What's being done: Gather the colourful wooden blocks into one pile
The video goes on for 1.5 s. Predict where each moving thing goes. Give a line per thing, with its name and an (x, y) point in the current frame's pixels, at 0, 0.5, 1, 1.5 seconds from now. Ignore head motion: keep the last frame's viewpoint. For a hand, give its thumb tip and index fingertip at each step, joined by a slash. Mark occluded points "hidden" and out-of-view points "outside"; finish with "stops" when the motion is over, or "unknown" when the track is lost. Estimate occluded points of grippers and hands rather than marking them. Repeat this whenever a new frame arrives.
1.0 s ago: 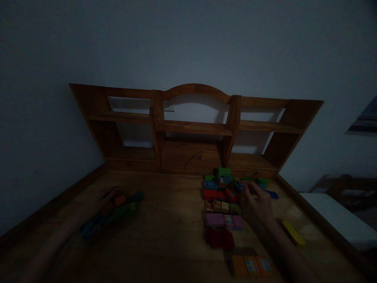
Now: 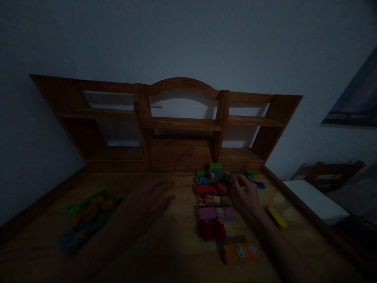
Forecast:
left hand: (161, 200)/(170, 190) (221, 243)/(227, 228) unknown

